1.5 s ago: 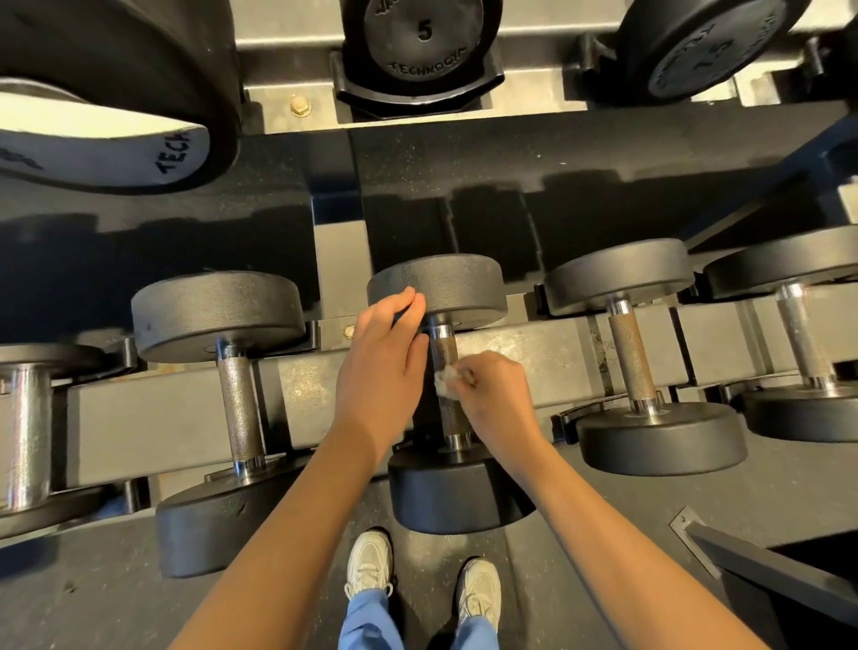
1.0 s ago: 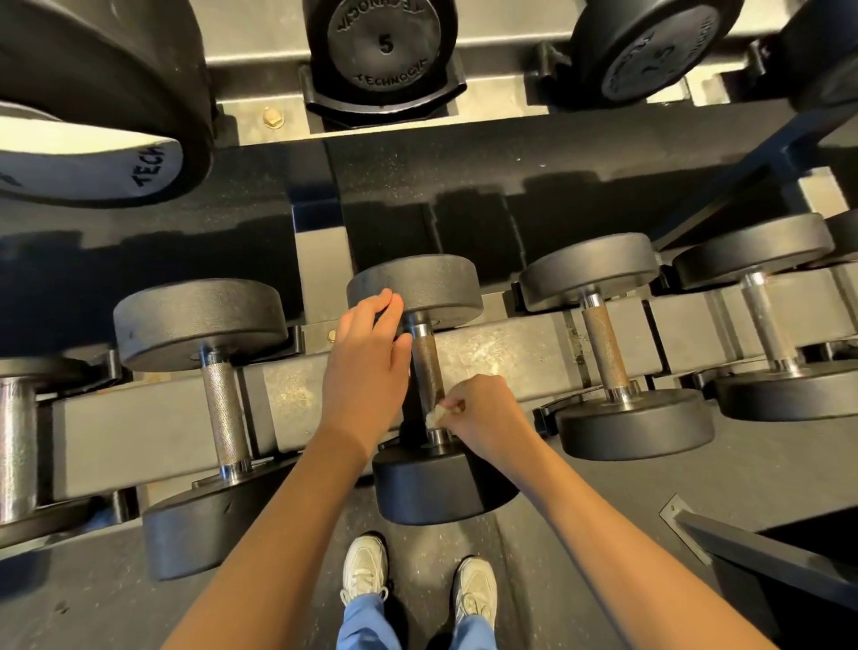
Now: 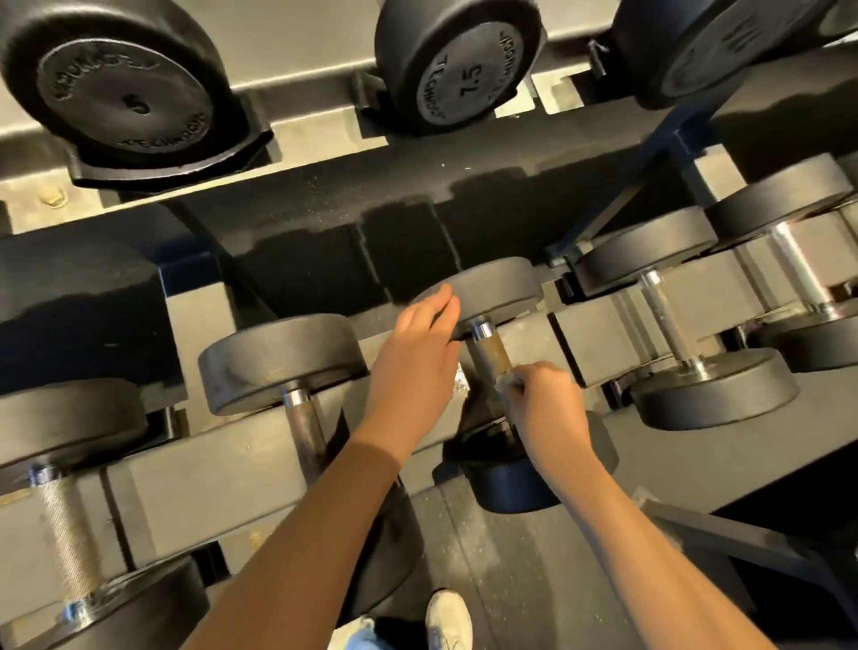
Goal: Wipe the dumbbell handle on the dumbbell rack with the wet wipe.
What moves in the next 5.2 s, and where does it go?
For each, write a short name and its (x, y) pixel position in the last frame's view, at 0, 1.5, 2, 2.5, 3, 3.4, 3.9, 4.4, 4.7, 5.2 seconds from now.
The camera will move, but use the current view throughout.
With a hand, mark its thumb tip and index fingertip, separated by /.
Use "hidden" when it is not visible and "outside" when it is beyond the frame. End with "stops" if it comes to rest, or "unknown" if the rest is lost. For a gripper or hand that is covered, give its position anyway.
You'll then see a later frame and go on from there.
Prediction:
crumpled white wet wipe: (507, 383) (510, 388) (513, 402) (511, 399) (522, 394) (499, 358) (502, 367) (515, 402) (499, 366) (522, 397)
left hand: (453, 334)/(454, 284) (461, 338)/(447, 290) (461, 337)/(447, 292) (465, 340)/(448, 293) (524, 393)/(519, 372) (491, 347)/(485, 337) (498, 361)/(493, 357) (513, 397)/(510, 400) (490, 360)/(491, 348) (528, 401)/(528, 387)
right hand: (508, 379)/(512, 380) (519, 385)/(523, 386) (523, 395)/(527, 399) (521, 395)/(521, 390) (530, 381)/(514, 367) (549, 381)/(538, 365) (555, 380)/(539, 372) (556, 380)/(540, 379) (555, 381)/(540, 377) (532, 387)/(519, 363)

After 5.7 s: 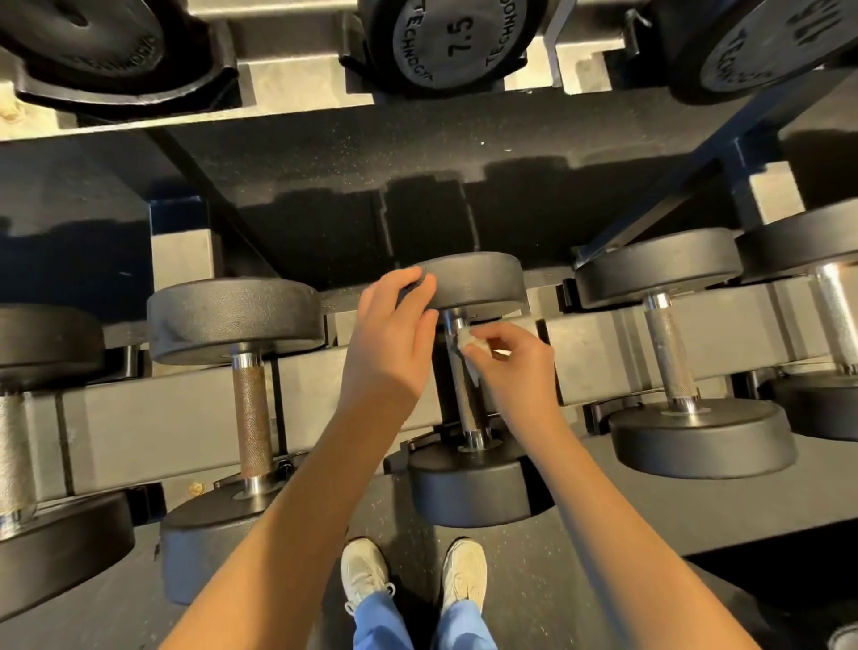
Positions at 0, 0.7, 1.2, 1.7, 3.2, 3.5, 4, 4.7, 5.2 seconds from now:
crumpled white wet wipe: (468, 347) (463, 375) (465, 396) (465, 412) outside outside outside outside outside
left hand: (428, 310)/(423, 272) (427, 314)/(420, 269) (427, 312)/(421, 262) (427, 315)/(421, 266) outside outside outside outside outside
right hand: (466, 344)/(469, 334) (470, 371)/(470, 369) (470, 386)/(470, 392) (474, 398)/(475, 404) outside outside outside outside outside

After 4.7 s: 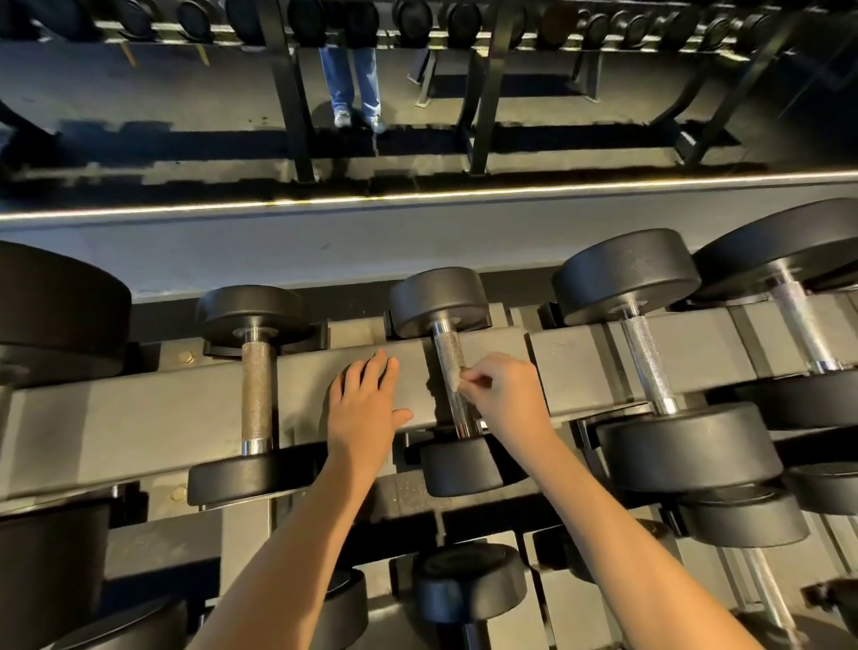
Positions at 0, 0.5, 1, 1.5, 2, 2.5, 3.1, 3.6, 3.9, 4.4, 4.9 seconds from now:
crumpled white wet wipe: (461, 385) (465, 400) (458, 365) (453, 330) (457, 363) (449, 369) (444, 366) (441, 375) (436, 337) (452, 374) (462, 362)
left hand: (411, 401)/(391, 347) (409, 409)/(389, 354) (412, 404)/(392, 348) (412, 402)/(392, 346) (410, 402)/(390, 347) (405, 390)/(398, 351) (432, 362)/(431, 351) (444, 372)/(446, 363) (439, 331)/(439, 326) (453, 369)/(448, 362) (466, 351)/(462, 357)
right hand: (459, 382)/(460, 379) (470, 397)/(467, 399) (464, 363)/(463, 361) (464, 328)/(456, 336) (459, 360)/(461, 357) (451, 359)/(457, 355) (475, 382)/(467, 365) (483, 381)/(483, 370) (488, 381)/(483, 372) (500, 382)/(487, 379) (508, 382)/(490, 386)

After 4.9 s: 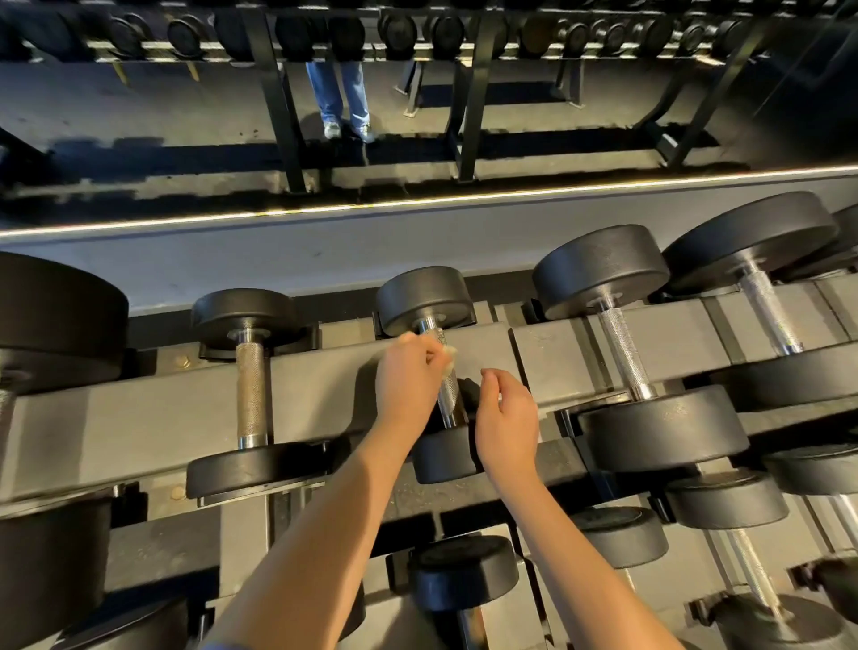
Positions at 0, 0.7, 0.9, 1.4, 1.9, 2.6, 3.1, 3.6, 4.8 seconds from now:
crumpled white wet wipe: (446, 357) (453, 404) (458, 409) (566, 386) (605, 327) (615, 329) (614, 343) (622, 341) (668, 328)
left hand: (450, 345)/(447, 352) (453, 398)/(447, 400) (455, 408)/(451, 418) (571, 383)/(564, 378) (607, 319)/(599, 316) (614, 322)/(610, 316) (616, 335)/(612, 331) (624, 338)/(622, 333) (659, 322)/(653, 305)
right hand: (490, 373)/(474, 378) (490, 395)/(476, 421) (490, 416)/(478, 415) (663, 390)/(697, 366) (676, 367)/(676, 343) (682, 366)/(671, 351) (679, 367)/(668, 357) (683, 367)/(669, 357) (675, 327)/(665, 323)

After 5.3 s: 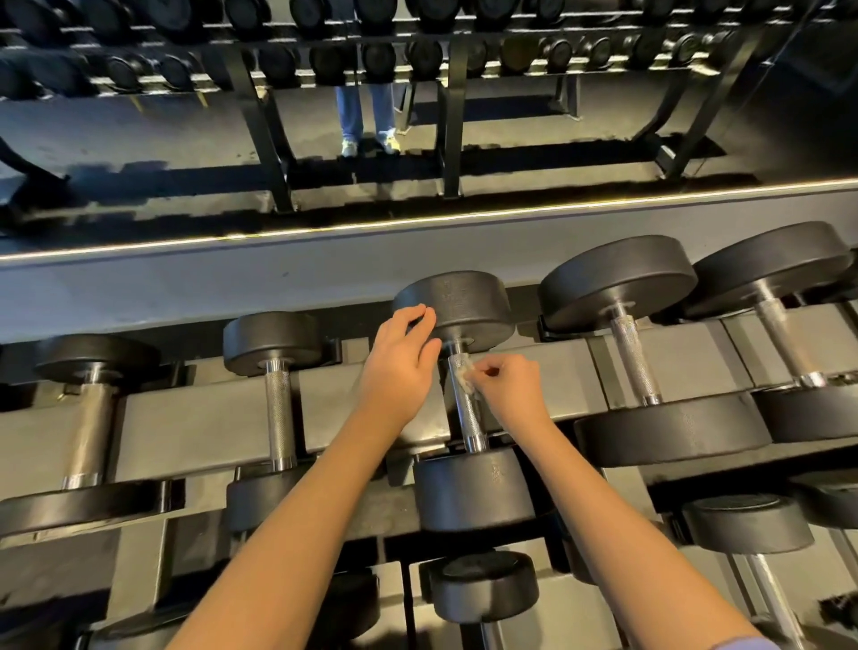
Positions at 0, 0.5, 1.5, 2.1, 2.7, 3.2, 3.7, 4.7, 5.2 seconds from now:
crumpled white wet wipe: (465, 371) (471, 408) (466, 352) (483, 402) (553, 607) outside (498, 627) (496, 646) (498, 633)
left hand: (433, 336)/(427, 303) (433, 337)/(427, 304) (430, 339)/(426, 303) (437, 358)/(433, 320) (454, 616)/(462, 592) (484, 646)/(474, 592) (484, 648)/(477, 601) (482, 645)/(473, 607) (476, 641)/(471, 608)
right hand: (469, 371)/(472, 383) (468, 406)/(478, 412) (470, 348)/(470, 352) (491, 401)/(490, 405) (559, 605)/(559, 611) outside (501, 629)/(497, 627) outside (501, 638)/(498, 631)

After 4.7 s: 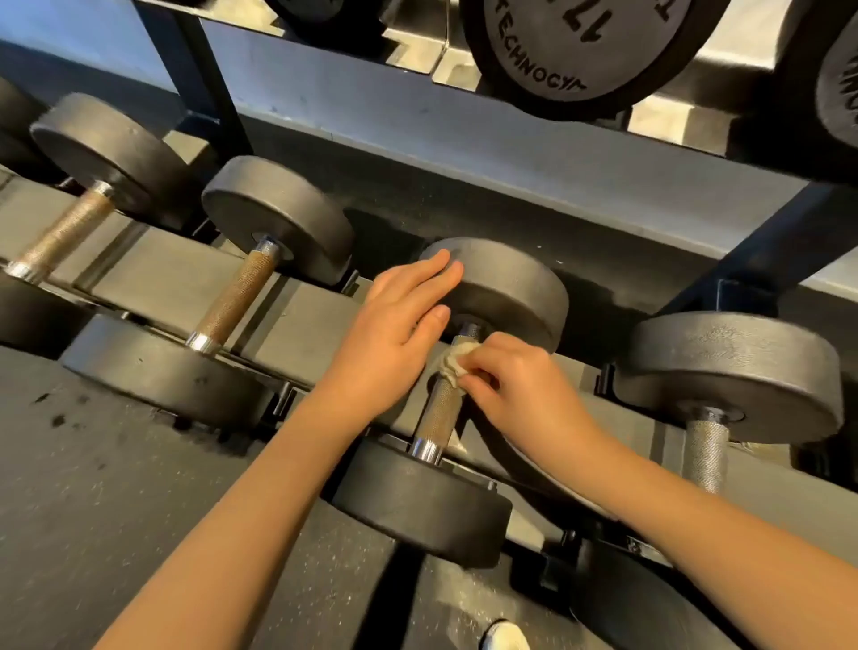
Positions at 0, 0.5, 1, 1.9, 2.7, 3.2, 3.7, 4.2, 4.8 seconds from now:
crumpled white wet wipe: (457, 359) (469, 349) (463, 351) (429, 395) (429, 436) (477, 356) (470, 375) (451, 413) (450, 428)
left hand: (443, 304)/(457, 260) (437, 308)/(454, 259) (428, 304)/(441, 260) (415, 299)/(427, 263) (416, 300)/(428, 263) (432, 316)/(430, 266) (427, 310)/(427, 265) stops
right hand: (456, 376)/(456, 371) (471, 350)/(470, 352) (467, 356)/(465, 349) (446, 413)/(432, 401) (436, 450)/(433, 444) (476, 362)/(476, 361) (475, 366)/(473, 371) (444, 423)/(453, 424) (441, 436)/(455, 441)

